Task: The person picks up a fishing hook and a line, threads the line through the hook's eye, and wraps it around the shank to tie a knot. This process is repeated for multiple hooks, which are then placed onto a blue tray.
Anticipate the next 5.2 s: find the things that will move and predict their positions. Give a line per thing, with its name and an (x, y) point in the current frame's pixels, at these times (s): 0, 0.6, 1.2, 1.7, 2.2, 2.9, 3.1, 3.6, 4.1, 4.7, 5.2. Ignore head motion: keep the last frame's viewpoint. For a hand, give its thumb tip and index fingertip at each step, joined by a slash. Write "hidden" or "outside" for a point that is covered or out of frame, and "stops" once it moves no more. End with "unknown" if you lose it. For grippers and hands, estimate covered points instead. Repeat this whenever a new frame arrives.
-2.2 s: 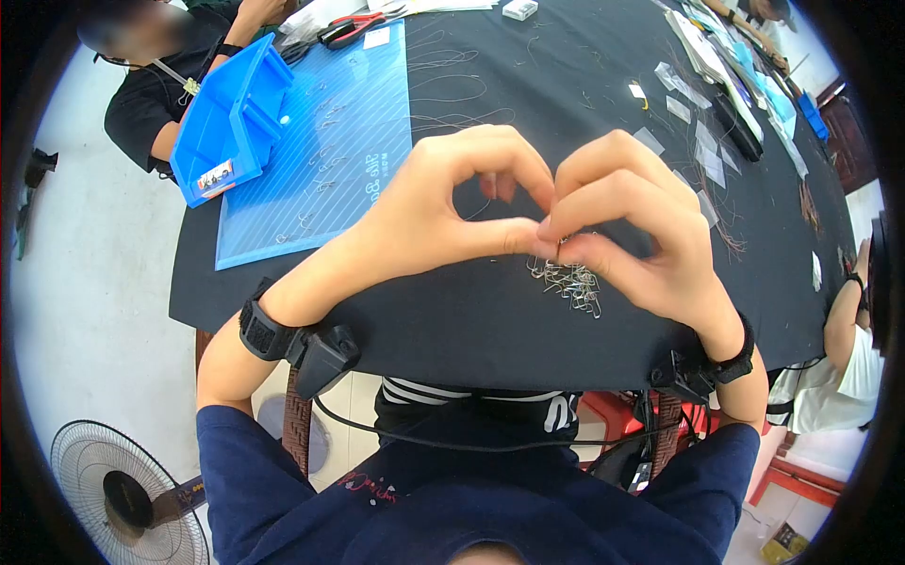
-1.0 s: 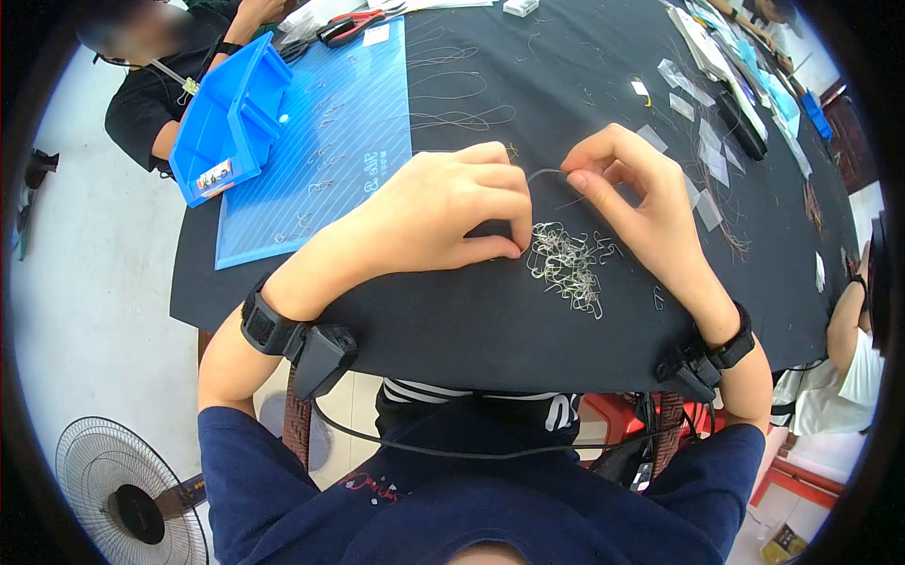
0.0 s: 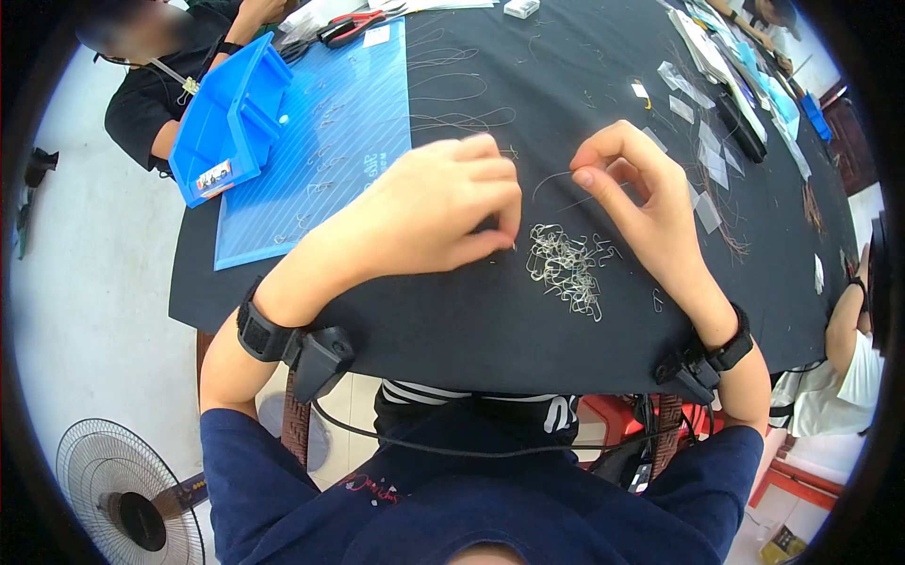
thin dark fishing line: (557, 174) (560, 182) (561, 193) (563, 192) (562, 193) (565, 204) (564, 204) (563, 212) stops
small metal fishing hook: (515, 247) (551, 182) (554, 193) (559, 192) (555, 191) (559, 204) (558, 202) (558, 211) stops
left hand: (498, 235)/(505, 222) (531, 184)/(520, 182) (535, 161)/(563, 192) (554, 202)/(552, 193) (540, 195)/(530, 195) (545, 210)/(533, 211) (543, 206)/(531, 208) (546, 212)/(538, 215) (557, 208)/(552, 215) (556, 205)/(550, 209) (554, 212)/(547, 220)
right hand: (579, 170)/(583, 159) (572, 192)/(576, 177) (574, 192)/(577, 177) (573, 195)/(575, 181) (572, 197)/(576, 181) (573, 205)/(577, 189) (572, 206)/(576, 189) (573, 217)/(577, 197) (573, 215)/(579, 196) (575, 215)/(582, 191) (570, 215)/(576, 197)

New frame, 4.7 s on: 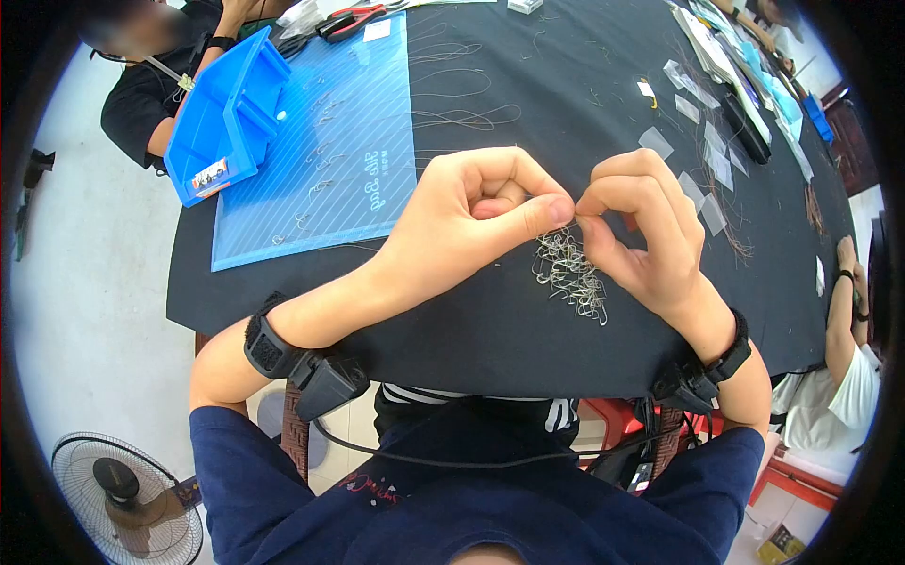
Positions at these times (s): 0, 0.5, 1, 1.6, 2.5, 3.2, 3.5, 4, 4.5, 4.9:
left hand: (564, 209)/(557, 212) (561, 215)/(554, 223) (567, 201)/(563, 221) (559, 207)/(548, 214) (546, 223)/(532, 221) (562, 197)/(578, 202) (568, 213)/(570, 208) (570, 221)/(569, 214) (545, 212)/(542, 203) (546, 210)/(546, 201)
right hand: (582, 219)/(592, 196) (577, 218)/(586, 201) (582, 214)/(591, 197) (584, 209)/(594, 189) (580, 221)/(586, 201) (590, 210)/(601, 190) (587, 214)/(595, 194) (582, 219)/(591, 197) (575, 218)/(584, 205) (569, 208)/(545, 149)

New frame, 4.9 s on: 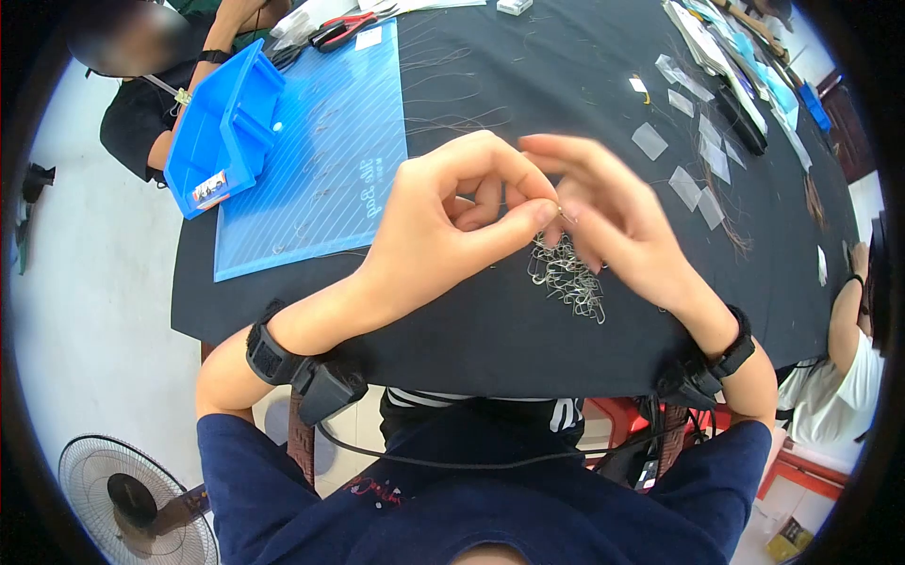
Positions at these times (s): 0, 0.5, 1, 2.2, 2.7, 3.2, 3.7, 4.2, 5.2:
thin dark fishing line: (568, 219) (581, 193) (637, 203) (571, 203) (570, 216) (546, 232) (576, 207) (547, 239) (549, 244)
small metal fishing hook: (560, 209) (542, 181) (560, 291) (556, 216) (555, 216) (552, 202) (556, 222) (555, 211) (560, 217)
left hand: (536, 211)/(536, 202) (534, 184)/(530, 172) (544, 291)/(548, 279) (522, 215)/(533, 210) (523, 219)/(529, 219) (519, 206)/(527, 204) (523, 227)/(532, 221) (517, 215)/(529, 209) (525, 218)/(539, 211)
right hand: (559, 208)/(534, 150) (615, 267)/(594, 297) (724, 83)/(715, 81) (604, 207)/(601, 181) (592, 211)/(591, 193) (553, 267)/(554, 257) (596, 195)/(598, 183) (554, 272)/(557, 268) (559, 276)/(558, 269)

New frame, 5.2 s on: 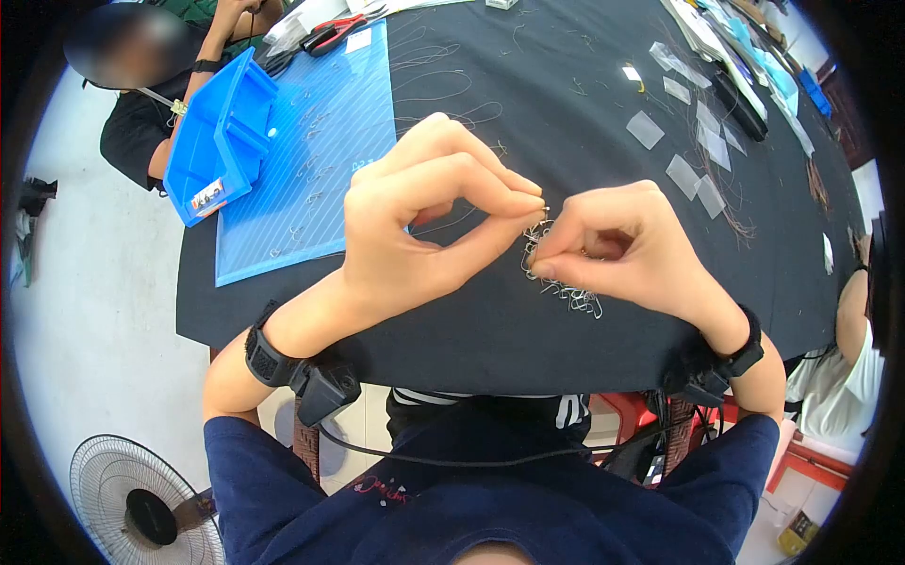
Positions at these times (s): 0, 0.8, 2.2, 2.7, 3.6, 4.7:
thin dark fishing line: (537, 237) (540, 237) (564, 224) (543, 255) (544, 253) (563, 240)
small metal fishing hook: (546, 209) (549, 210) (581, 268) (557, 221) (553, 213) (562, 227)
left hand: (511, 212)/(523, 204) (510, 213)/(518, 204) (553, 270)/(551, 263) (523, 218)/(523, 218) (517, 206)/(519, 208) (530, 223)/(532, 215)
right hand: (550, 270)/(549, 262) (538, 267)/(551, 260) (562, 197)/(562, 193) (546, 294)/(552, 291) (554, 284)/(557, 277) (579, 251)/(579, 241)

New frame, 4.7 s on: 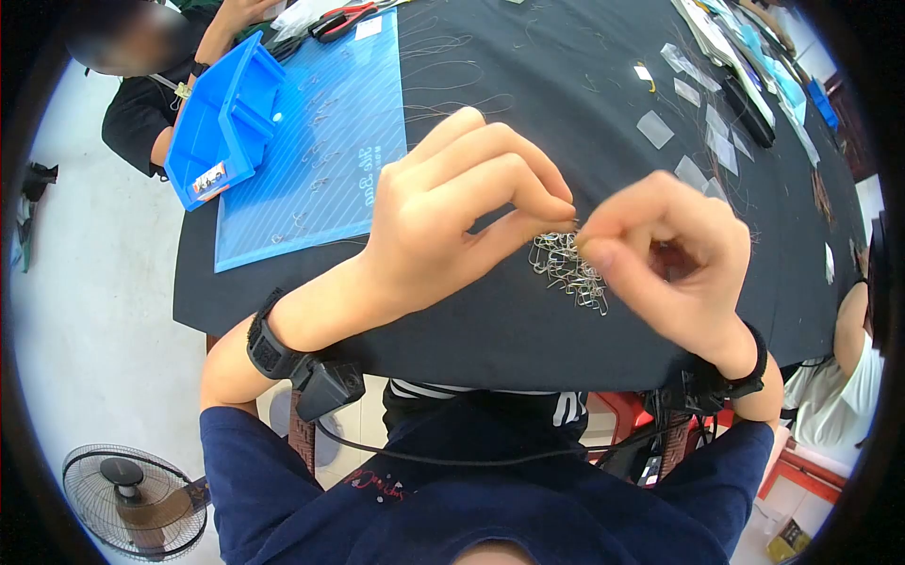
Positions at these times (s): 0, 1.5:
thin dark fishing line: (577, 234) (550, 226)
right hand: (592, 247)/(593, 236) (545, 242)/(548, 248)

